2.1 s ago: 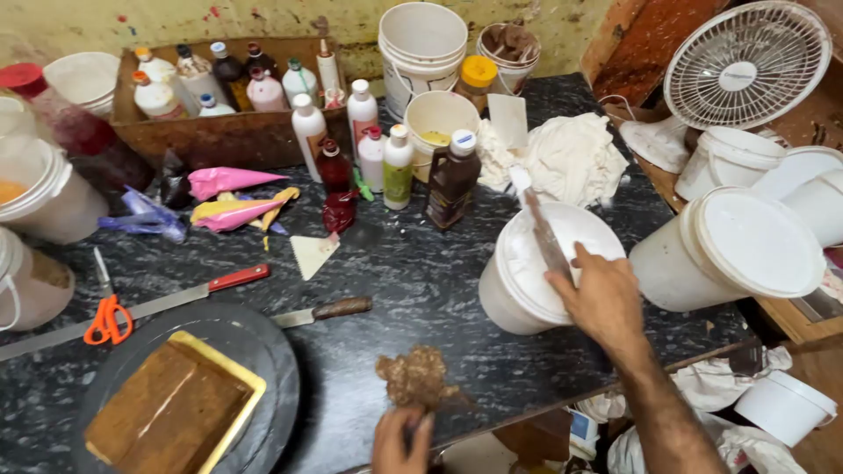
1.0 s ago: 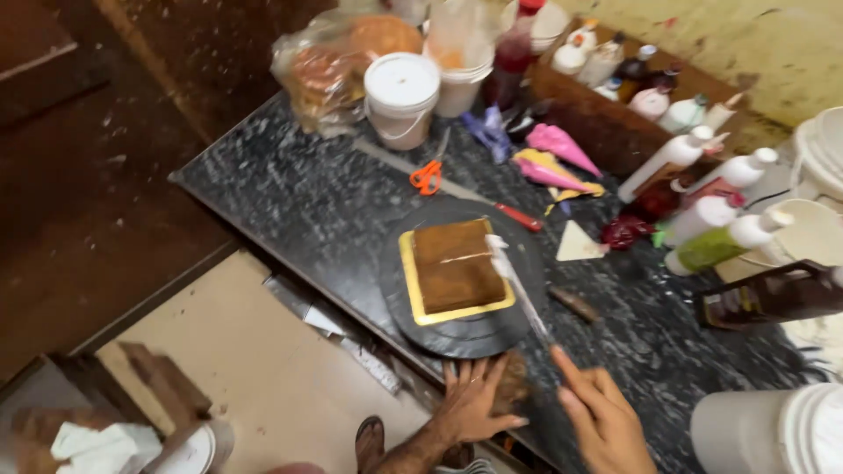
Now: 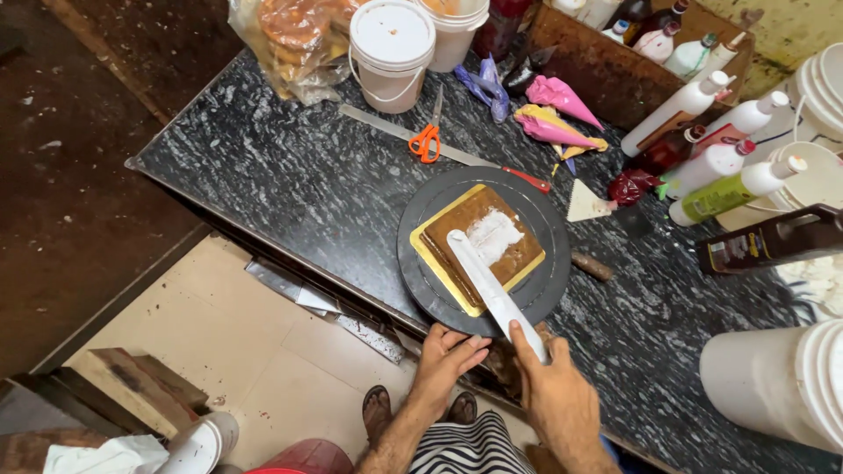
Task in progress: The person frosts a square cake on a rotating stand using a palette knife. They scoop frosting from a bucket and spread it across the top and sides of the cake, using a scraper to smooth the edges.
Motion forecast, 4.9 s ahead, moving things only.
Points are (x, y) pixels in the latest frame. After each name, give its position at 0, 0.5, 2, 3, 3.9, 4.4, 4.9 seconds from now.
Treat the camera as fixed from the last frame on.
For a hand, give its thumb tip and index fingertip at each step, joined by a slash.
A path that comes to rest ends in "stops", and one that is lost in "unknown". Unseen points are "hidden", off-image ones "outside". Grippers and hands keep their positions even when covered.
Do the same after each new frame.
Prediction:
blue-handled palette knife: (506, 311) (566, 267) (520, 272) (504, 339) hidden hidden outside
square cake on gold board: (479, 248) (484, 246) (485, 230) stops
open white frosting bucket: (780, 384) (780, 384) (780, 384) (780, 384) (780, 384) (780, 384) (793, 404)
crumpled brown rag: (501, 362) (501, 362) (501, 362) hidden (586, 337) (592, 312) (592, 312)
left hand: (474, 339)/(468, 325) (478, 337)/(468, 321) (452, 353)/(445, 327) (546, 361)/(550, 327) (584, 340)/(575, 318) (629, 362)/(637, 332) outside/(802, 359)
right hand: (519, 366)/(511, 320) (573, 328)/(576, 290) (540, 328)/(527, 287) (538, 392)/(519, 351) unknown

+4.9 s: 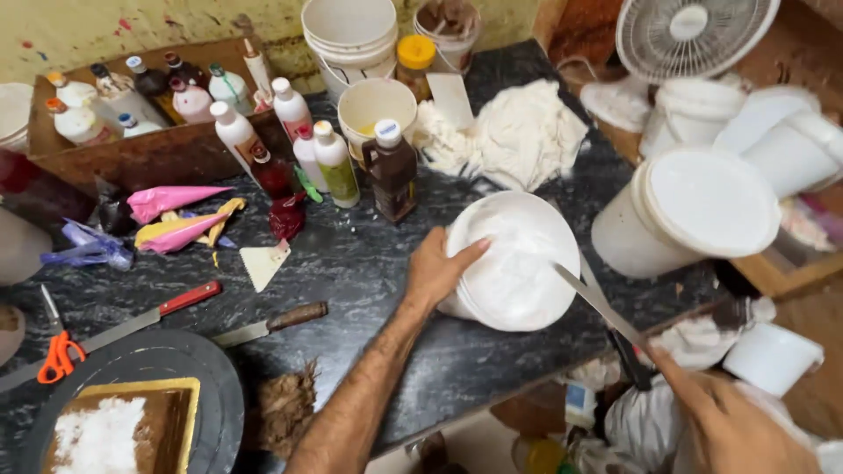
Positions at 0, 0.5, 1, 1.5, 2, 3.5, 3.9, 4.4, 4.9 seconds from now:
blue-handled palette knife: (626, 329) (550, 422) (495, 340) hidden hidden (448, 352) (447, 359) (446, 369) (453, 380)
open white frosting bucket: (507, 261) (470, 281) (413, 297) (415, 304) (414, 317) (404, 322) (402, 345) (395, 323) (378, 317)
left hand: (486, 247)/(455, 253) (482, 310)/(438, 292) (405, 369)/(412, 375) (416, 275)/(385, 281) (417, 300)/(380, 308) (404, 321)/(365, 306) (401, 321)/(359, 320) (388, 309)/(356, 332) (378, 304)/(347, 328)
right hand: (695, 411)/(661, 356) (549, 421)/(531, 394) (545, 379)/(529, 337) (538, 359)/(508, 301) (467, 395)/(464, 346) (458, 375)/(475, 380) (449, 371)/(465, 384) (473, 419)/(446, 371) (482, 415)/(466, 402)

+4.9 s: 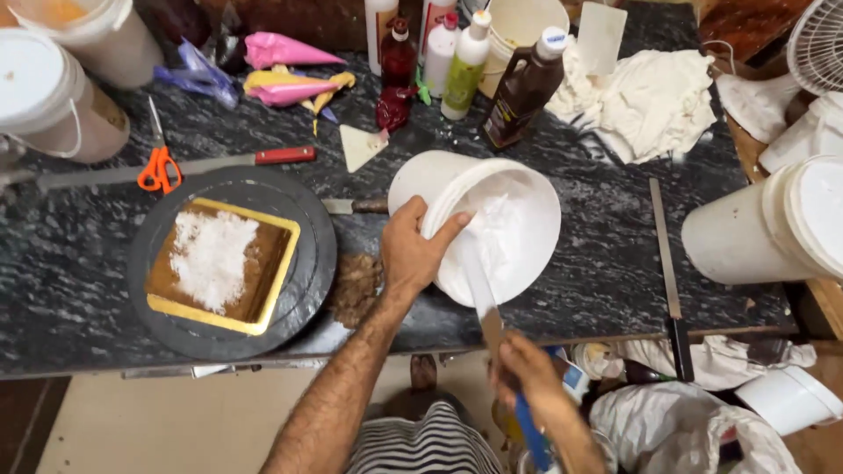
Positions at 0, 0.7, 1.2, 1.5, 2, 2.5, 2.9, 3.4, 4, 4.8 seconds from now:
blue-handled palette knife: (490, 323) (519, 378) (562, 338) (500, 357) (535, 286) (303, 309) (313, 278) (334, 292) (339, 268) (337, 273)
square cake on gold board: (220, 263) (220, 263) (220, 263) (220, 263) (220, 263) (168, 301) (167, 296) (169, 298) (176, 286) (179, 279)
round dark cake turntable: (232, 262) (232, 262) (232, 262) (232, 262) (232, 262) (181, 301) (176, 291) (169, 296) (174, 292) (183, 292)
open white frosting bucket: (477, 224) (494, 226) (472, 236) (470, 233) (447, 237) (379, 245) stops
left hand: (464, 221)/(426, 236) (505, 251)/(460, 239) (454, 245)/(420, 246) (473, 266)/(437, 245) (431, 249)/(425, 257) (229, 385)/(220, 361) (255, 375)/(247, 350) (226, 361)/(230, 354) (242, 364)/(234, 354) (278, 367)/(271, 353)
right hand: (509, 361)/(494, 347) (553, 405)/(538, 380) (597, 376)/(587, 352) (528, 374)/(517, 350) (521, 330)/(509, 317) (325, 343)/(302, 312) (338, 324)/(314, 291) (348, 337)/(331, 300) (377, 314)/(362, 281) (355, 322)/(337, 289)

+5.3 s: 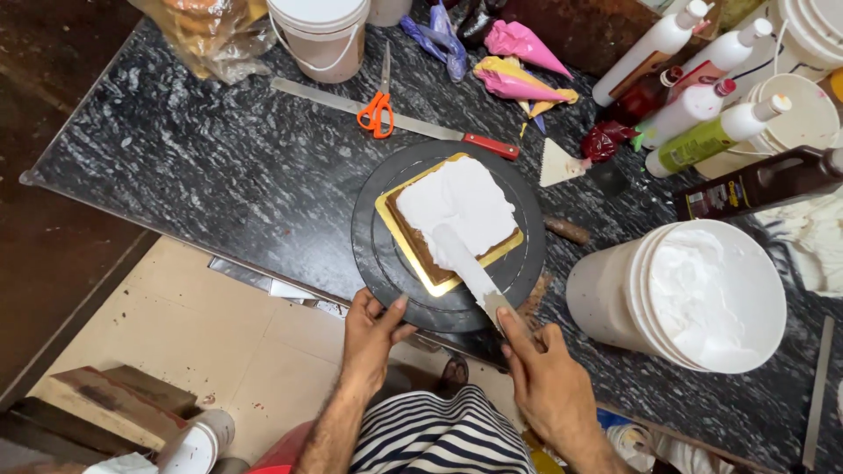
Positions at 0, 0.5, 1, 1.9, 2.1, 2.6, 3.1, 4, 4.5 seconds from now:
blue-handled palette knife: (487, 295) (538, 277) (497, 306) (490, 301) (488, 319) (521, 295) (510, 299) (534, 275) (534, 285)
square cake on gold board: (450, 221) (446, 222) (446, 228) (457, 238) (452, 237) (460, 235) (465, 227) (450, 217) (444, 220)
left hand: (401, 298)/(395, 287) (445, 334)/(429, 314) (401, 292)/(396, 289) (402, 304)/(401, 301) (405, 307)/(403, 304) (448, 332)/(439, 320) (410, 306)/(403, 299) (407, 309)/(398, 293) (395, 303)/(389, 289)
right hand: (513, 347)/(508, 306) (538, 339)/(529, 298) (522, 362)/(517, 322) (518, 360)/(509, 316) (506, 378)/(495, 328) (529, 368)/(525, 327) (531, 361)/(529, 322) (551, 336)/(550, 298) (537, 347)/(534, 301)

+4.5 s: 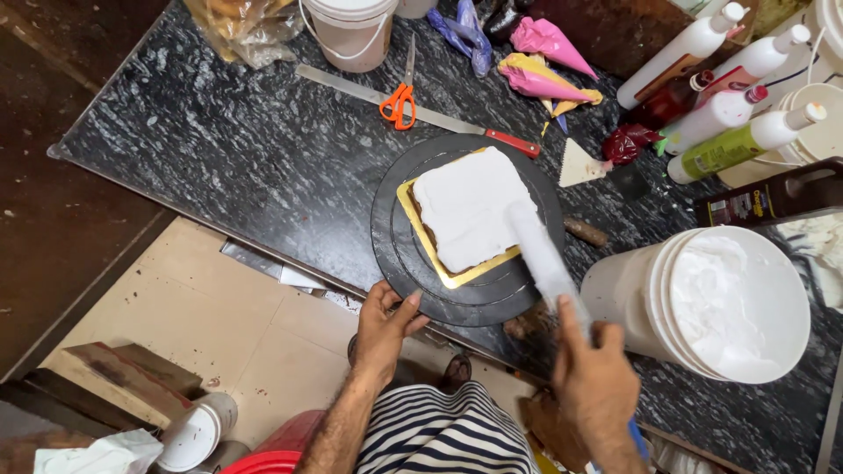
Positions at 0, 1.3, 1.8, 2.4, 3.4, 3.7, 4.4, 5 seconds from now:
blue-handled palette knife: (556, 286) (728, 375) outside (695, 472) (727, 355) (735, 328) (461, 91) (465, 135)
square cake on gold board: (468, 215) (442, 216) (442, 216) (442, 216) (442, 216) (460, 198) (431, 149) (426, 125)
round dark cake turntable: (466, 229) (444, 221) (444, 221) (444, 221) (444, 221) (464, 204) (425, 157) (416, 140)
open white frosting bucket: (702, 303) (702, 303) (747, 346) (765, 346) (710, 326) (540, 210) stops
left hand: (415, 295)/(409, 280) (611, 326)/(599, 319) (786, 387)/(747, 333) (799, 396)/(754, 343) (667, 296)/(637, 301) (475, 288)/(466, 286) (394, 207)/(396, 213) (381, 192)/(379, 185)
right hand: (556, 348)/(555, 301) (726, 454)/(752, 414) outside outside unknown

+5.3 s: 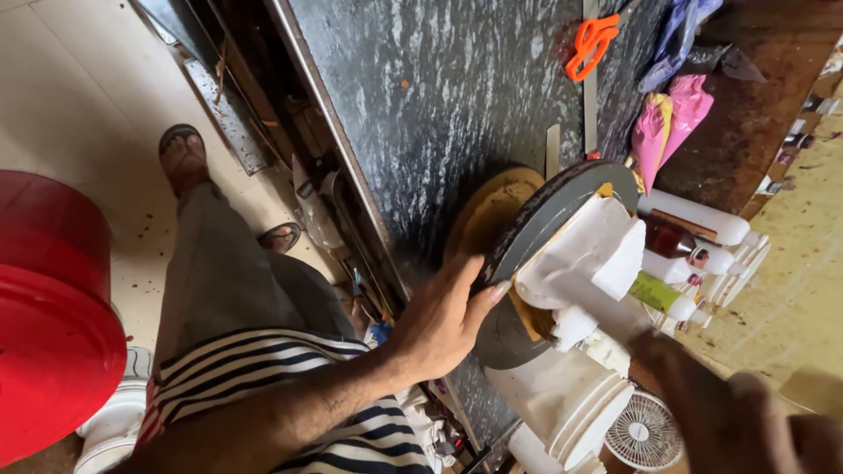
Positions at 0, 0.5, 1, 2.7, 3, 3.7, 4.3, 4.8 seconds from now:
blue-handled palette knife: (622, 320) (623, 371) outside hidden hidden (623, 325) (606, 344) hidden
square cake on gold board: (582, 266) (600, 273) (549, 312) (546, 357) (561, 319) (558, 304) (566, 300) (562, 310)
round dark cake turntable: (556, 263) (571, 272) (529, 322) (535, 373) (529, 330) (526, 303) (535, 299) (531, 305)
left hand: (496, 288)/(490, 260) (524, 254)/(517, 235) (436, 410)/(434, 393) outside/(511, 473) (469, 415)/(457, 376) (468, 359)/(453, 323) (475, 350)/(462, 310) (480, 327)/(466, 283)
right hand: (694, 418)/(658, 370) (712, 454)/(663, 409) outside unknown

